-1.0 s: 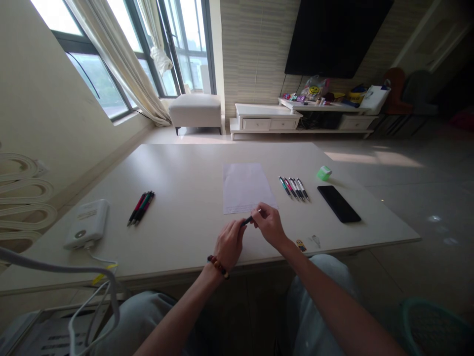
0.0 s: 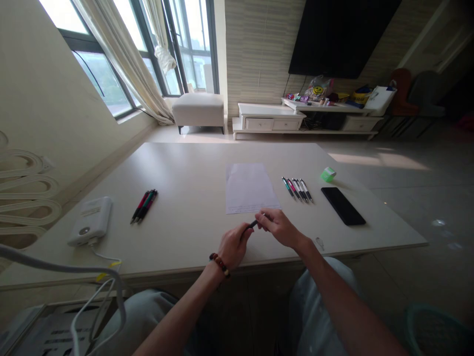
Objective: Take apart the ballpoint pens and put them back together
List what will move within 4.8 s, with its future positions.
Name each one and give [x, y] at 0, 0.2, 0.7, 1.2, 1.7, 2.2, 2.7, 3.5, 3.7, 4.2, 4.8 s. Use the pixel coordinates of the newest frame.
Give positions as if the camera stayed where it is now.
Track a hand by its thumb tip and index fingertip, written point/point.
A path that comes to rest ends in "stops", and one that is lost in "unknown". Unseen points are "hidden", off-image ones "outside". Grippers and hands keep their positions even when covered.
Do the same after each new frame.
blue ballpoint pen: [252, 224] [250, 225] [249, 224] [251, 224] [246, 223] [245, 222] [242, 220] [241, 210] [264, 207] [292, 165] [310, 164]
left hand: [251, 230]/[253, 234] [251, 231]/[254, 237] [250, 229]/[253, 229] [249, 229]/[251, 224] [246, 227]/[249, 223] [247, 226]/[250, 224] [245, 225]/[249, 225] [236, 199]/[242, 203] [248, 198]/[257, 201] [287, 243]/[293, 240] [277, 227]/[276, 213]
right hand: [258, 216]/[262, 230] [257, 217]/[262, 231] [257, 219]/[267, 230] [253, 215]/[261, 223] [253, 213]/[253, 213] [252, 214]/[252, 213] [250, 213]/[248, 212] [258, 216]/[255, 199] [255, 220]/[250, 210] [300, 158]/[297, 170] [308, 155]/[299, 162]

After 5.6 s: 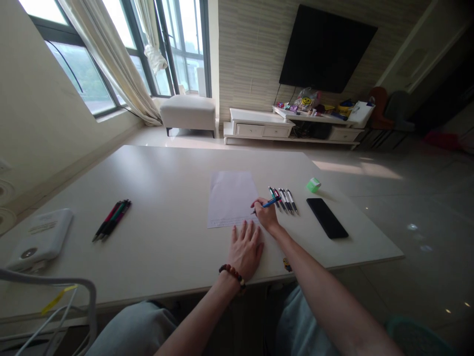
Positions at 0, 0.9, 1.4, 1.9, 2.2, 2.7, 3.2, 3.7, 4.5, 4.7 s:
blue ballpoint pen: [267, 205] [268, 195] [271, 197] stops
green ballpoint pen (barrel): [113, 220] [113, 220] [113, 220] [145, 217] [164, 215] [198, 211] [228, 221] [224, 226] [226, 224] [227, 221]
left hand: [262, 244]/[261, 227] [261, 244]/[260, 229] [251, 251]/[258, 235] [132, 212]/[126, 215] unknown
right hand: [257, 205]/[252, 209] [263, 196]/[269, 185] [272, 201]/[276, 184] [272, 197]/[272, 193] [270, 193]/[269, 191] [226, 209]/[220, 231] [237, 217]/[230, 235] [233, 227]/[232, 233] [233, 224]/[234, 225] [235, 222]/[236, 222]

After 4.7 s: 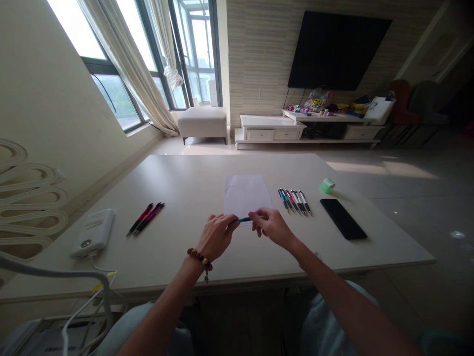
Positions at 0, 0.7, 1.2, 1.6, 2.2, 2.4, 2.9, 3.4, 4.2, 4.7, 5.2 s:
green ballpoint pen (barrel): [241, 220] [248, 229] [250, 228] [250, 231] [249, 235] [246, 235] [245, 222] [243, 237] [245, 239] [247, 238] hidden
black pen grip section with silver tip: hidden [254, 212] [255, 210] [261, 199] [262, 200] [271, 194] [267, 200] [263, 222] hidden hidden hidden
thin pen ink refill: hidden hidden hidden [255, 214] [255, 216] [249, 214] [246, 202] [242, 214] [246, 217] [248, 217] [248, 233]
left hand: [239, 223]/[239, 226] [251, 224]/[257, 233] [253, 223]/[258, 233] [254, 226]/[258, 228] [255, 225]/[258, 232] [251, 223]/[254, 229] [250, 208]/[251, 214] [245, 222]/[247, 227] [249, 225]/[251, 232] [251, 225]/[254, 232] [232, 218]/[233, 221]
right hand: [249, 218]/[250, 220] [254, 213]/[252, 205] [251, 214]/[252, 205] [259, 206]/[259, 195] [260, 204]/[261, 195] [269, 197]/[271, 191] [265, 199]/[266, 197] [261, 224]/[263, 217] [262, 226]/[265, 230] [247, 222]/[248, 227] [247, 228]/[248, 230]

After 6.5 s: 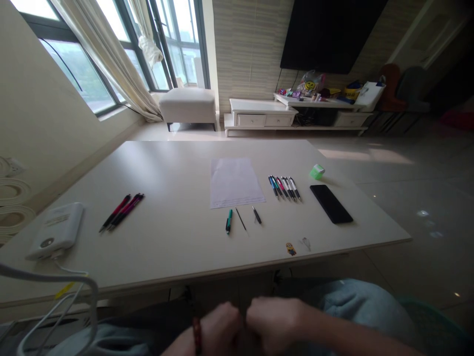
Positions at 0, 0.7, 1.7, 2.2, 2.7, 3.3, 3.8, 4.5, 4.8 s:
green ballpoint pen (barrel): [229, 222] [225, 216] [227, 219] [223, 217] [216, 222] [216, 224] [225, 228] [222, 227] [219, 226]
thin pen ink refill: [241, 220] [236, 214] [234, 200] [234, 198] [227, 204] [224, 205] [236, 211] [230, 209] [227, 208]
right hand: [262, 338]/[258, 346] [234, 222]/[239, 220] [232, 207]/[233, 210] [231, 207]/[234, 208] [242, 213]/[239, 210] [246, 216]/[246, 216] [245, 198]/[245, 194] [229, 215]/[234, 212] [241, 199]/[244, 203]

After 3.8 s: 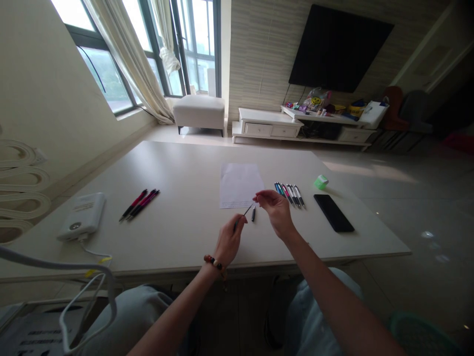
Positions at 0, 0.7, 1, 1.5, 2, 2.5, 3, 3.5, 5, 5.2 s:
black pen grip section with silver tip: [253, 215] [253, 215] [253, 215] [253, 195] [251, 200] [241, 214] stops
left hand: [245, 220]/[247, 226] [243, 219]/[246, 218] [239, 216]/[242, 222] [238, 219]/[241, 224] [241, 219]/[243, 225] [240, 220]/[241, 214] [241, 221]/[245, 224] [243, 222]/[246, 224] stops
right hand: [258, 198]/[258, 195] [243, 212]/[246, 210] [252, 200]/[253, 204] [256, 192]/[255, 196] [258, 195]/[257, 197] [245, 209]/[247, 211] [248, 211]/[249, 214] [249, 211]/[250, 212] [249, 208]/[247, 207] [249, 208]/[246, 207]

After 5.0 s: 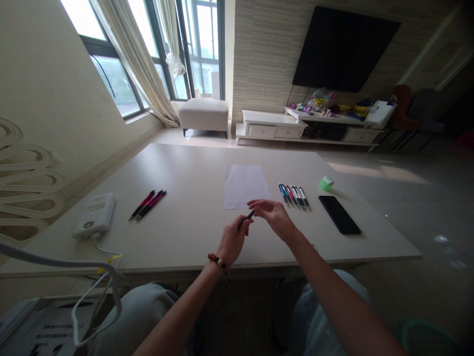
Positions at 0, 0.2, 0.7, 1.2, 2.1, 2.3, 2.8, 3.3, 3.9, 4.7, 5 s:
green ballpoint pen (barrel): [242, 222] [242, 222] [242, 222] [249, 219] [305, 194] [306, 191] [283, 189] [278, 189] [279, 195] [279, 192] [279, 190]
left hand: [249, 221]/[253, 224] [249, 221]/[253, 223] [252, 221]/[253, 224] [242, 207]/[247, 211] [272, 229]/[276, 223] [269, 224]/[269, 212] stops
right hand: [254, 209]/[252, 208] [254, 209]/[251, 208] [253, 205]/[252, 205] [250, 224]/[243, 215] [323, 176]/[320, 188] [317, 172]/[313, 179] [271, 186]/[270, 191] [274, 184]/[266, 192] [271, 196]/[266, 201] unknown

